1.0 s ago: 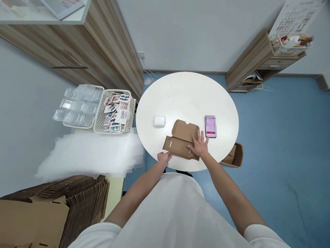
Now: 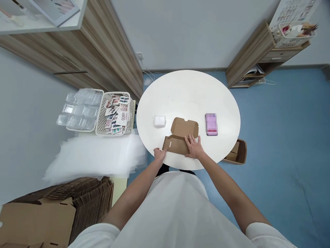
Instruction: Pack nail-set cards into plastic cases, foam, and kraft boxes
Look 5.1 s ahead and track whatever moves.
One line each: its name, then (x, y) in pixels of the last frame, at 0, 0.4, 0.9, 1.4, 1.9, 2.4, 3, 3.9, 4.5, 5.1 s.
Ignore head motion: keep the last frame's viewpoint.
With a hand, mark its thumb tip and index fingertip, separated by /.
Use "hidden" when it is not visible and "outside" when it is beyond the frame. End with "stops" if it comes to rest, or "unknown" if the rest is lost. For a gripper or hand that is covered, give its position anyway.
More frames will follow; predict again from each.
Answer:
left hand: (167, 148)/(160, 148) (165, 146)/(166, 142) (173, 149)/(171, 142) (171, 147)/(171, 144) (170, 150)/(168, 149) (177, 162)/(178, 144) (173, 159)/(175, 141) (173, 159)/(174, 141) (176, 161)/(175, 142) (174, 157)/(171, 142)

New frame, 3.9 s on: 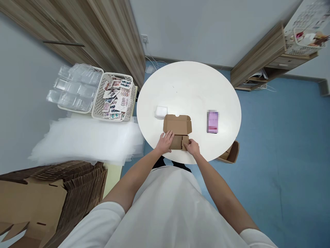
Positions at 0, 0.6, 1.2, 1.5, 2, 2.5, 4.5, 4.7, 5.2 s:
kraft cardboard box: (177, 134) (178, 135) (181, 132) (180, 131) (181, 131) (181, 131) (181, 131) (181, 134) (184, 124)
white foam-wrapped case: (161, 112) (161, 112) (161, 112) (161, 112) (161, 112) (161, 112) (178, 144) (179, 143) (183, 133)
left hand: (171, 151)/(174, 134) (174, 154)/(175, 135) (173, 149)/(171, 134) (168, 142)/(162, 134) (153, 113)/(154, 113) (154, 109)/(159, 114) (171, 142)/(172, 136) (168, 140)/(168, 136) (174, 133)/(176, 129)
right hand: (185, 144)/(187, 141) (186, 144)/(188, 144) (189, 141)/(190, 141) (188, 142)/(192, 139) (166, 122)/(167, 115) unknown

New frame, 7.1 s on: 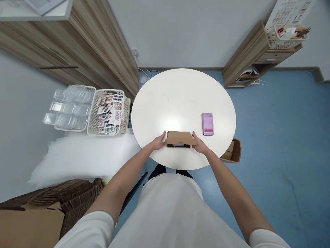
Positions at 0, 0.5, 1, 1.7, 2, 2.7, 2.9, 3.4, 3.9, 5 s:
kraft cardboard box: (180, 139) (180, 140) (182, 138) (186, 139) (182, 144) (188, 139) (189, 139) (184, 136) (181, 134) (183, 132)
left hand: (168, 142)/(165, 132) (170, 136)/(173, 136) (171, 136)/(171, 134) (169, 155)/(173, 138) (174, 157)/(170, 134) (175, 149)/(171, 136) (175, 148)/(171, 136) (169, 150)/(170, 134) (164, 147)/(168, 139) (169, 153)/(166, 134)
right hand: (191, 146)/(194, 131) (191, 138)/(188, 138) (195, 137)/(194, 136) (204, 153)/(201, 139) (202, 156)/(199, 145) (212, 153)/(213, 139) (214, 153)/(215, 141) (207, 150)/(206, 135) (204, 150)/(201, 144) (201, 151)/(200, 142)

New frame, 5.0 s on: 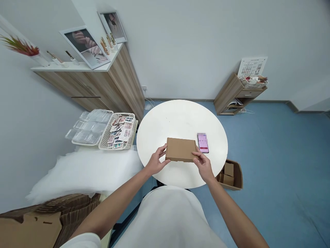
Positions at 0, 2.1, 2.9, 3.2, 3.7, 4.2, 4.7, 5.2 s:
kraft cardboard box: (181, 149) (239, 179) (230, 176) (230, 176) hidden hidden hidden hidden
nail-set card: hidden hidden hidden hidden hidden hidden (119, 140) (113, 142)
left hand: (169, 161)/(167, 145) (265, 180)/(259, 168) (211, 165)/(207, 160) (164, 170)/(161, 166) (140, 167)/(138, 165) (117, 143)/(115, 141) (118, 141)/(116, 139) (108, 143)/(110, 143)
right hand: (194, 158)/(194, 152) (270, 189)/(274, 185) (227, 167)/(223, 162) (184, 165)/(182, 162) (153, 155)/(151, 154) (123, 144)/(120, 142) (122, 142)/(121, 140) (120, 133)/(121, 137)

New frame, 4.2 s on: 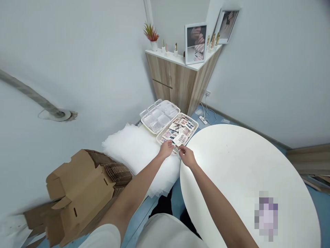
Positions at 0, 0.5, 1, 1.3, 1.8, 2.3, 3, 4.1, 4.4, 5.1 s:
nail-set card: hidden (176, 143) (174, 147) (188, 150) (212, 180) (205, 183) (201, 169) stops
left hand: (174, 146)/(173, 142) (172, 142)/(172, 138) (170, 144)/(171, 145) (179, 151)/(180, 149) (204, 187)/(205, 173) (200, 186)/(200, 177) (197, 171)/(198, 165) (193, 178)/(192, 170) (186, 187)/(184, 177) (144, 122)/(138, 117)
right hand: (180, 153)/(178, 148) (178, 147)/(177, 143) (183, 140)/(181, 143) (192, 151)/(192, 149) (218, 190)/(219, 182) (209, 194)/(210, 185) (202, 178)/(201, 174) (211, 189)/(210, 181) (207, 182)/(203, 176) (155, 133)/(154, 126)

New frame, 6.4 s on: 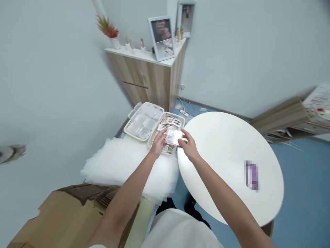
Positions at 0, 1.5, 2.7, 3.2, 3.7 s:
clear plastic case: (174, 136) (257, 200) (261, 209) (266, 208) (260, 202)
left hand: (166, 135)/(167, 129) (255, 218)/(244, 179) (267, 226)/(256, 193) (263, 223)/(250, 188) (251, 205)/(244, 200)
right hand: (179, 139)/(181, 129) (262, 214)/(257, 200) (268, 224)/(260, 208) (272, 223)/(266, 207) (270, 213)/(262, 201)

